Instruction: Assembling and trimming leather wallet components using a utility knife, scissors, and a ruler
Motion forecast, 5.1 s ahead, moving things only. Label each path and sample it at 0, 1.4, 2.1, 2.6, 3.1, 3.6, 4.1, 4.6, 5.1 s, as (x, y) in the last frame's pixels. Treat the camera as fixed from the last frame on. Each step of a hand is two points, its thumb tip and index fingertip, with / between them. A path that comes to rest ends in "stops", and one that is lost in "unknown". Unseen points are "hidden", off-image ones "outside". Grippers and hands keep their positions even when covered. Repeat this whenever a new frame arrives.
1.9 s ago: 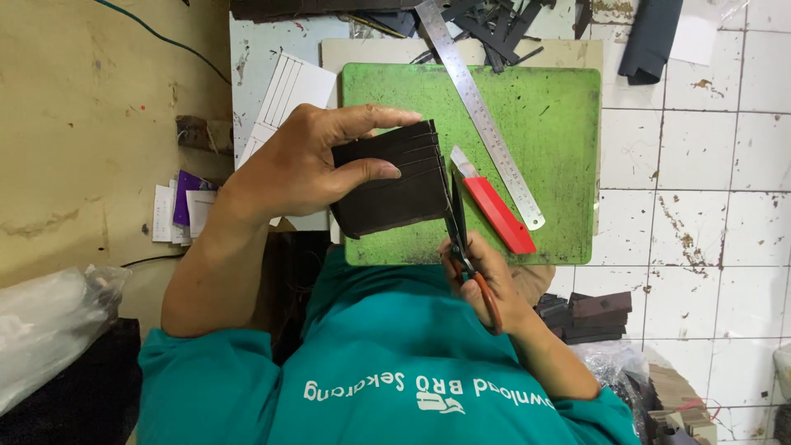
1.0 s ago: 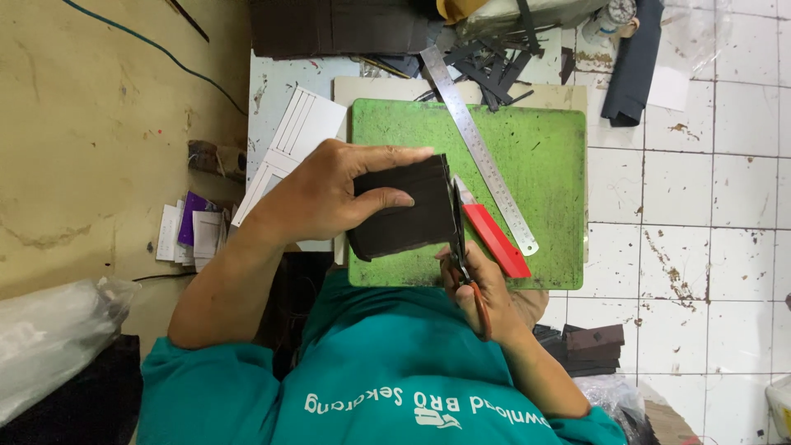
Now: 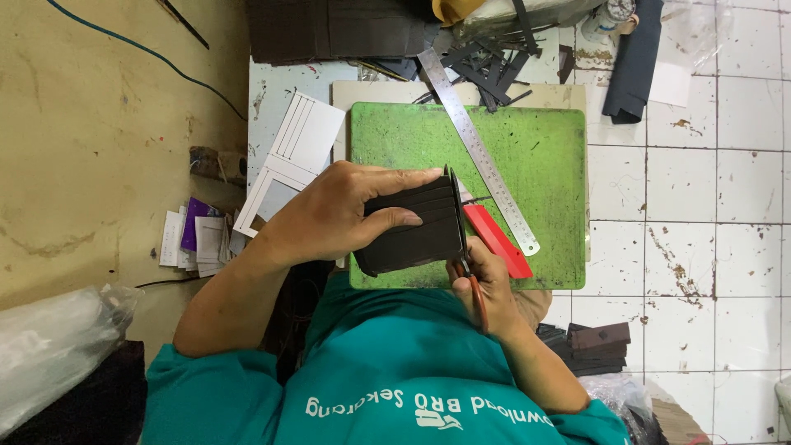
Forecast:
dark brown leather wallet: (410, 227) (373, 225) (383, 178) (382, 184) stops
scissors with brown handles: (463, 251) (533, 177) stops
red utility knife: (494, 235) (485, 216) (437, 250) (426, 254) (424, 252) (423, 256) (434, 250) stops
left hand: (416, 219)/(439, 176) (462, 126)/(456, 134) (377, 218)/(368, 173) (377, 217)/(390, 201) (376, 219)/(391, 201) (373, 218)/(391, 201) (386, 230)/(393, 203) stops
right hand: (457, 280)/(444, 264) (476, 227)/(496, 205) (449, 284)/(446, 243) (440, 293)/(436, 254) (437, 291)/(432, 253) (440, 298)/(429, 259) (443, 292)/(445, 255) (439, 290)/(435, 255) (442, 289)/(437, 254)

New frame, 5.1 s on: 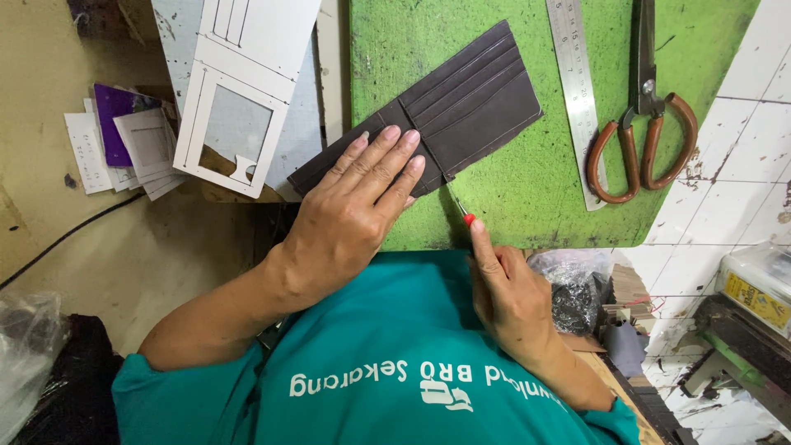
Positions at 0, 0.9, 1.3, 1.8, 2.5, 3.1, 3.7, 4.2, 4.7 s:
dark brown leather wallet: (420, 132) (438, 170) (466, 313) (462, 293) (423, 267) (370, 194) (396, 158) (398, 137) (399, 139)
scissors with brown handles: (645, 105) (645, 105) (645, 105) (645, 105) (645, 105) (645, 105) (645, 105) (645, 105) (653, 88)
red utility knife: (470, 221) (540, 251) (575, 290) (586, 274) (568, 203) (462, 84) (469, 61) (580, 110) (667, 115)
left hand: (411, 193)/(426, 159) (433, 169)/(411, 94) (447, 264)/(432, 219) (433, 259)/(407, 210) (449, 258)/(440, 214) (394, 169)/(327, 105) (421, 155)/(421, 99) (428, 166)/(423, 87) (431, 162)/(427, 87)
right hand: (477, 259)/(481, 228) (500, 272)/(518, 252) (508, 280)/(557, 291) (507, 273)/(566, 275) (461, 247)/(516, 210) (417, 150)/(444, 95) (443, 149)/(462, 99) (539, 141)/(588, 110) (653, 135)/(680, 125)

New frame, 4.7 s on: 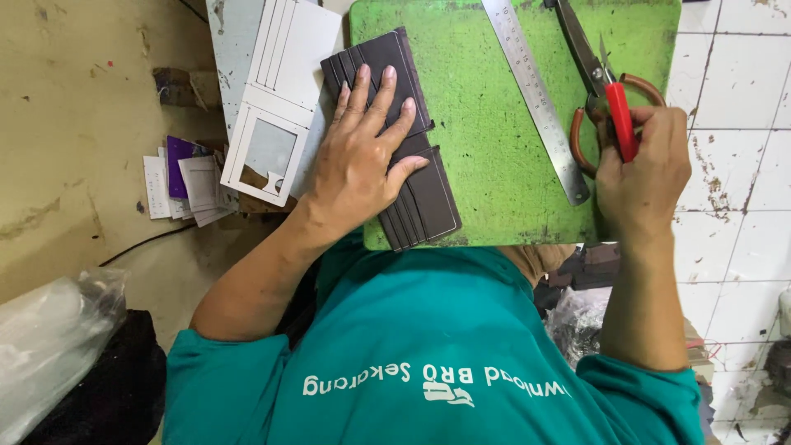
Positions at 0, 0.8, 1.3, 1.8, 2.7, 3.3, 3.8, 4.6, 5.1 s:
red utility knife: (619, 114) (569, 220) (459, 257) (443, 256) (442, 249) (449, 276) (448, 275) stops
steel ruler: (529, 84) (515, 109) (435, 128) (410, 133) (411, 133) (415, 145) (415, 147) (414, 140) (414, 140)
left hand: (424, 164)/(414, 104) (419, 161)/(411, 103) (424, 170)/(385, 75) (420, 173)/(386, 77) (416, 174)/(395, 77) stops
right hand: (613, 132)/(630, 119) (537, 227)/(562, 238) (461, 261)/(470, 225) (442, 267)/(452, 225) (444, 257)/(452, 220) (449, 282)/(457, 240) (447, 278)/(457, 238) stops

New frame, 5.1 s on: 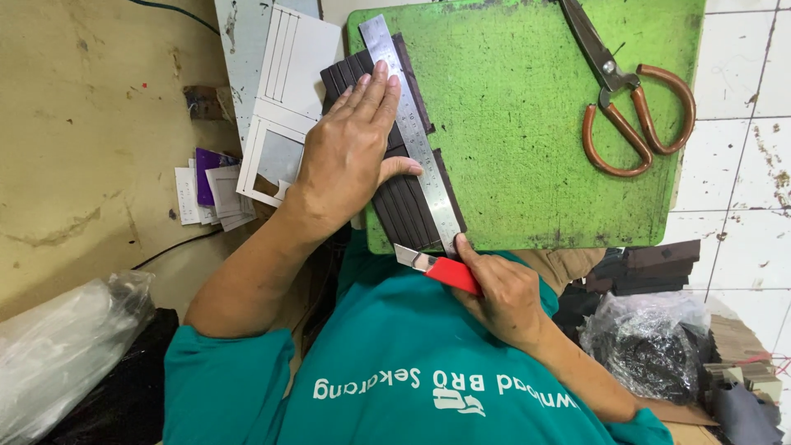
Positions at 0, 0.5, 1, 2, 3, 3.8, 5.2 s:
red utility knife: (451, 273) (465, 269) (460, 201) (477, 265) (456, 201) (481, 278) outside
steel ruler: (415, 142) (420, 152) (422, 155) (433, 178) (421, 157) (432, 178) (427, 172)
left hand: (422, 174)/(395, 79) (439, 185)/(403, 98) (449, 216)/(415, 118) (447, 208)/(415, 116) (443, 215)/(414, 119) stops
right hand: (451, 278)/(460, 239) (455, 281)/(467, 241) (464, 243)/(469, 201) (488, 317)/(484, 275) (461, 246)/(464, 202) (491, 330)/(491, 288) outside

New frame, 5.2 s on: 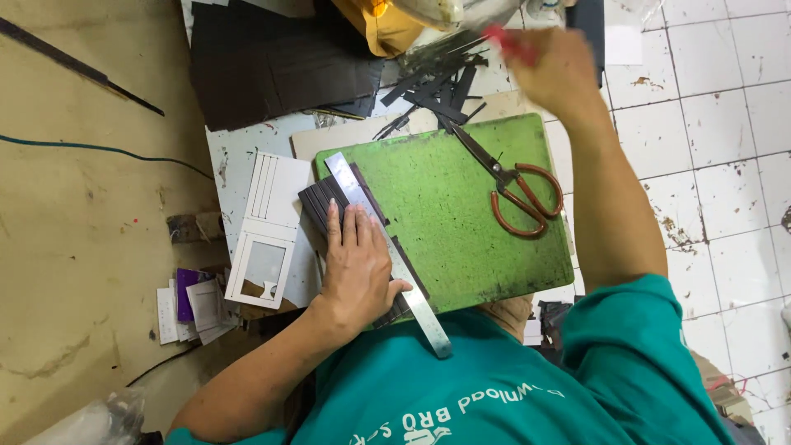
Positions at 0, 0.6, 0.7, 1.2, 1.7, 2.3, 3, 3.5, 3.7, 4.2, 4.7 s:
red utility knife: (513, 43) (533, 50) (542, 48) (519, 34) (477, 145) (417, 270) (424, 286) (451, 332) (470, 308) (377, 199) (367, 187)
steel ruler: (391, 255) (391, 255) (391, 255) (391, 253) (388, 247) (385, 241) (392, 250) (392, 250) (388, 245) (384, 242) (382, 239)
right hand: (503, 48)/(494, 38) (541, 33)/(525, 51) (550, 31)/(536, 40) (517, 46)/(515, 40) (488, 165)/(474, 159) (425, 303)/(422, 268) (440, 330)/(429, 285) (465, 381)/(457, 334) (485, 355)/(479, 304) (390, 231)/(381, 192) (380, 218)/(370, 180)

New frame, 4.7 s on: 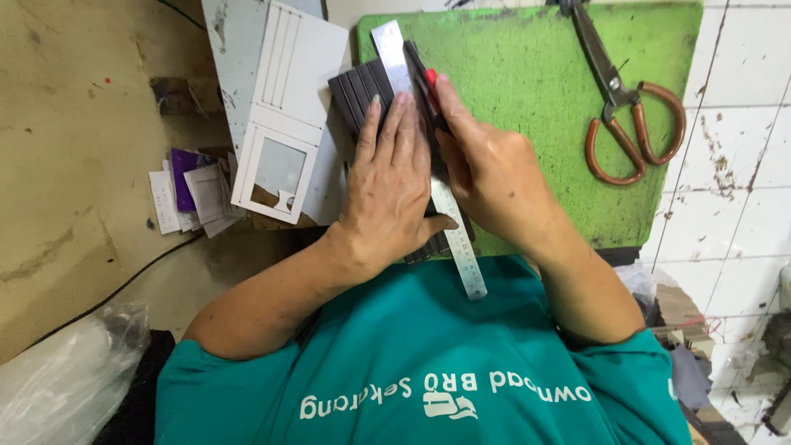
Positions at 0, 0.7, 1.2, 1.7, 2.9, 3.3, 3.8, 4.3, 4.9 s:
dark brown leather wallet: (395, 155) (397, 150) (399, 154) (395, 154) (400, 155) (399, 152) (401, 171) (419, 175) (406, 139)
scissors with brown handles: (620, 99) (620, 99) (620, 99) (620, 99) (620, 99) (620, 99) (620, 99) (620, 99) (638, 144)
red utility knife: (431, 89) (464, 183) (437, 87) (445, 131) (432, 90) (459, 172) (480, 243) (544, 183) (550, 188)
steel ruler: (431, 161) (434, 159) (433, 167) (432, 160) (433, 164) (435, 162) (426, 161) (541, 118) (546, 132)
left hand: (460, 225)/(423, 111) (453, 223)/(424, 115) (459, 223)/(425, 108) (459, 225)/(426, 111) (458, 223)/(427, 108) (453, 224)/(426, 116) (421, 176)/(348, 113) (407, 171)/(373, 158) (347, 130)/(329, 106)
right hand: (439, 138)/(439, 79) (473, 233)/(472, 181) (450, 139)/(449, 78) (453, 185)/(453, 126) (445, 139)/(442, 80) (465, 228)/(466, 169) (453, 264)/(489, 219) (532, 198)/(564, 163) (613, 172)/(646, 115)

